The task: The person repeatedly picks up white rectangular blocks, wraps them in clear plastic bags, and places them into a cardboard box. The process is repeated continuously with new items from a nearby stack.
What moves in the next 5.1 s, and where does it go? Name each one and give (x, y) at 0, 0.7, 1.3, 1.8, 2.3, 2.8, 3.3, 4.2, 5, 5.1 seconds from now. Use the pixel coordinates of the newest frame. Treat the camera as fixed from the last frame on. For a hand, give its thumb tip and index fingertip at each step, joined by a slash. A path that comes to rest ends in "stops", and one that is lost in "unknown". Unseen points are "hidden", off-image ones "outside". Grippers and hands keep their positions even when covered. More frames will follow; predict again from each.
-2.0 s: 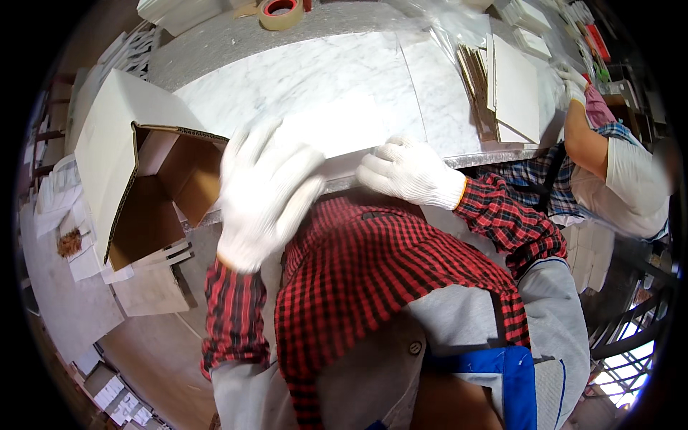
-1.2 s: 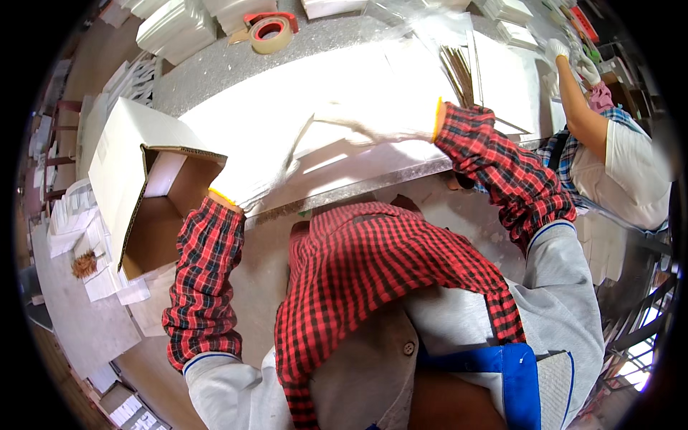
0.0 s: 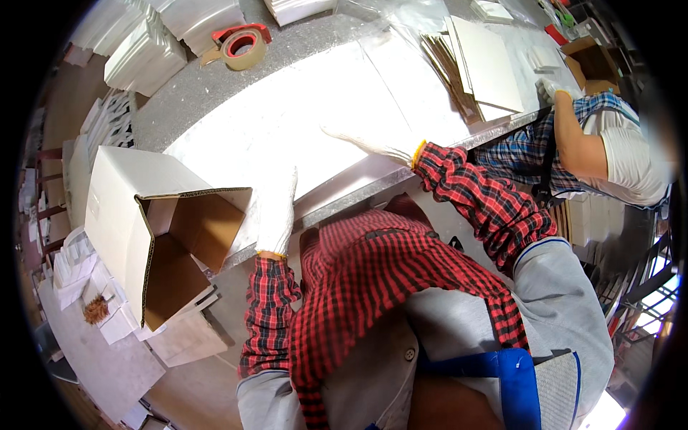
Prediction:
white cardboard box with brown interior: (161, 228) (161, 228) (161, 228) (161, 228) (161, 223) (156, 214) (169, 199) (189, 170) (179, 190) (182, 190)
wrapped bundle of white marble tiles: (328, 156) (324, 154) (314, 155) (320, 157) (327, 278) (189, 244) (180, 200) hidden hidden hidden
left hand: (293, 175)/(287, 163) (326, 192)/(269, 142) (326, 172)/(272, 141) (152, 286)/(115, 263) (109, 252)/(111, 241) (118, 262)/(123, 229) (128, 259)/(130, 222) (110, 164)/(120, 137) (81, 203)/(97, 173) (88, 220)/(102, 187)
right hand: (323, 130)/(327, 121) (356, 179)/(354, 103) (340, 173)/(298, 110) (334, 172)/(290, 116) (340, 272)/(316, 251) (196, 241)/(186, 213) (162, 195)/(162, 182) (152, 195)/(154, 189) (236, 233)/(250, 212) (249, 221)/(272, 182)

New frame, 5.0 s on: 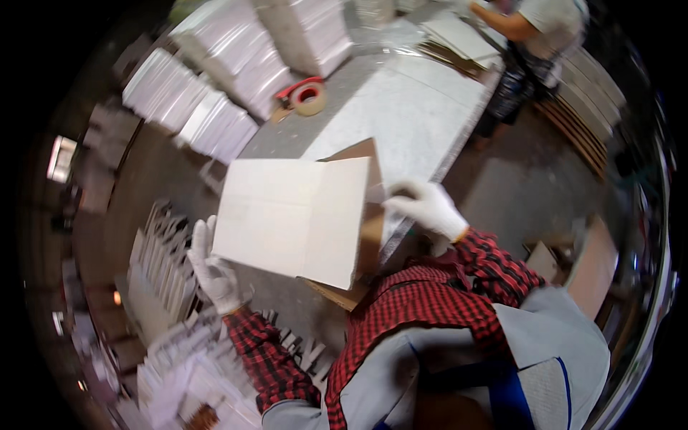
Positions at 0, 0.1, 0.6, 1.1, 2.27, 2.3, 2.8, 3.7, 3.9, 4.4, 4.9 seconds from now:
white cardboard box with brown interior: (301, 220) (302, 222) (300, 240) (271, 212) hidden hidden (285, 249) (287, 235) (287, 239) (287, 229) (289, 227)
white cardboard divider sheet: (460, 35) (460, 35) (460, 35) (460, 35) (460, 35) (460, 35) (458, 35) (457, 39) (456, 34) (446, 10) (289, 218)
left hand: (192, 246)/(204, 218) (200, 268)/(210, 237) (238, 285)/(242, 272) (228, 266)/(231, 258) unknown
right hand: (388, 206)/(389, 191) (392, 195)/(395, 161) (360, 209)/(353, 193) (283, 166)/(297, 153) (355, 108)/(358, 120) (377, 98)/(378, 107) (466, 60)/(475, 43) (463, 63)/(471, 41) (463, 59)/(471, 34) (477, 11)/outside (301, 187)/(289, 184)

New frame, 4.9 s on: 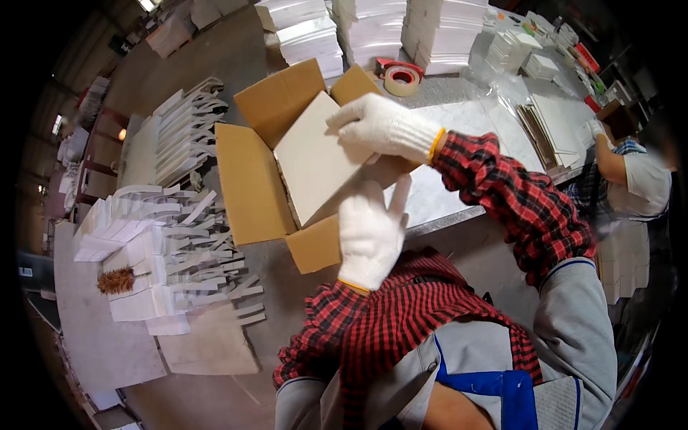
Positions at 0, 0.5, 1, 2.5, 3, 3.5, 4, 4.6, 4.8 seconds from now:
white cardboard divider sheet: (320, 156) (320, 170) (318, 168) hidden hidden hidden (320, 169) stops
clear plastic wrap sheet: hidden hidden hidden (487, 91) (456, 109) (443, 148) (427, 175) (447, 178) (447, 183)
left hand: (405, 215)/(405, 177) (424, 259)/(419, 238) (415, 259)/(403, 256) (466, 82)/(460, 86) (385, 151)/(388, 157) (380, 321)/(382, 325) (396, 269)/(367, 263) (432, 248)/(427, 247) (444, 254)/(438, 254)
right hand: (348, 138)/(339, 130) (351, 187)/(345, 172) (306, 176)/(312, 170) (494, 81)/(490, 94) (497, 71)/(494, 72) (455, 56)/(458, 51) (482, 123)/(481, 119) (475, 236)/(481, 226) (457, 240)/(457, 237)

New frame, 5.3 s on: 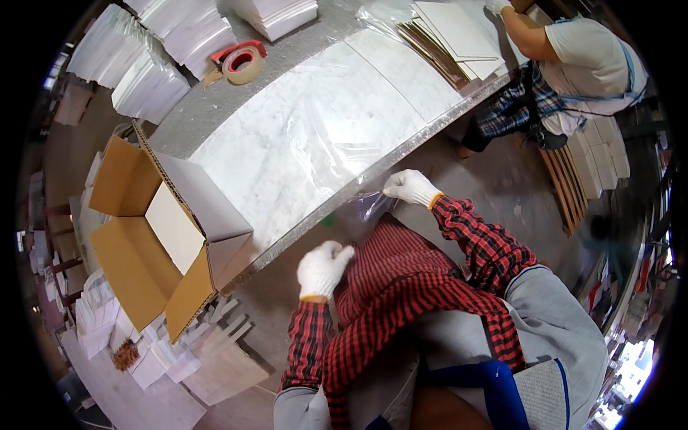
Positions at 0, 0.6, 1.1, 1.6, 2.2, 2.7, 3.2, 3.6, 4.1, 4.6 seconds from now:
clear plastic wrap sheet: (333, 156) (327, 130) (322, 128) (303, 128) (315, 146) (305, 140) (305, 140) (314, 152) (311, 144) (313, 144)
white marble tile block: hidden hidden hidden hidden (120, 82) (132, 87) (153, 77) (331, 103) (322, 137) (325, 143)
left hand: (352, 250)/(337, 246) (330, 187)/(303, 169) (289, 129)/(279, 136) (256, 124)/(234, 129) (310, 135)/(304, 125) (313, 135)/(303, 124) (309, 148)/(306, 141) (284, 137)/(276, 118) (277, 135)/(259, 117) (277, 135)/(261, 118)
right hand: (386, 193)/(388, 191) (408, 164)/(405, 167) (340, 159)/(335, 163) (336, 165)/(325, 155) (242, 69)/(239, 64) (139, 103)/(127, 89) (158, 105)/(145, 80) (347, 135)/(318, 100) (334, 160)/(303, 139) (339, 164)/(308, 146)

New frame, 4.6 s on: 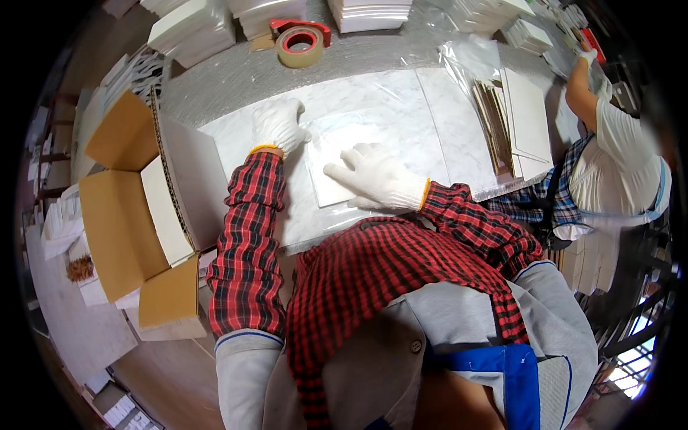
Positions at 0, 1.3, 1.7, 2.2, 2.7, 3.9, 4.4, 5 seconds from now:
clear plastic wrap sheet: (339, 167) (354, 170) (355, 185) (361, 186) (366, 186) (354, 205) (363, 209) (367, 257)
white marble tile block: (178, 17) (178, 17) (178, 17) (177, 26) (268, 80) (362, 180) (362, 186) (363, 188)
left hand: (305, 136)/(297, 111) (359, 191)/(357, 172) (372, 189)/(370, 171) (376, 187)/(377, 174) (372, 192)/(371, 177) (335, 204)/(332, 152) (332, 194)/(308, 154) (327, 227)/(345, 190)
right hand: (356, 199)/(333, 169) (380, 206)/(379, 200) (247, 69)/(235, 44) (183, 40)/(171, 17) (276, 112)/(255, 63) (375, 194)/(350, 155) (420, 192)/(411, 187) (409, 271)/(392, 273)

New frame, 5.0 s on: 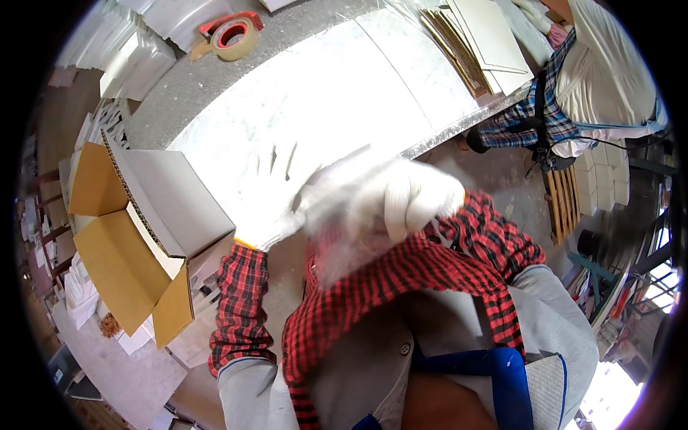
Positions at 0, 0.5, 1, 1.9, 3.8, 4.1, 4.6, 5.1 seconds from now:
clear plastic wrap sheet: (349, 215) (290, 103) (295, 98) (283, 120) (291, 108) (282, 70) (345, 192) (345, 172)
white marble tile block: (335, 148) (322, 146) (322, 146) (322, 146) hidden hidden hidden hidden
white marble tile block: (119, 62) (119, 62) (119, 62) (99, 62) (322, 143) stops
left hand: (311, 198)/(317, 155) (274, 129)/(271, 124) (305, 147)/(305, 131) (299, 141)/(298, 127) (267, 154)/(233, 156) (273, 126)/(217, 109) (296, 229)/(309, 202) (330, 189)/(337, 173)
right hand: (393, 217)/(376, 224) (271, 58)/(264, 69) (257, 74)/(262, 67) (104, 74)/(100, 53) (261, 56)/(273, 26) (242, 3)/outside (365, 198)/(353, 199) (377, 197)/(368, 197)

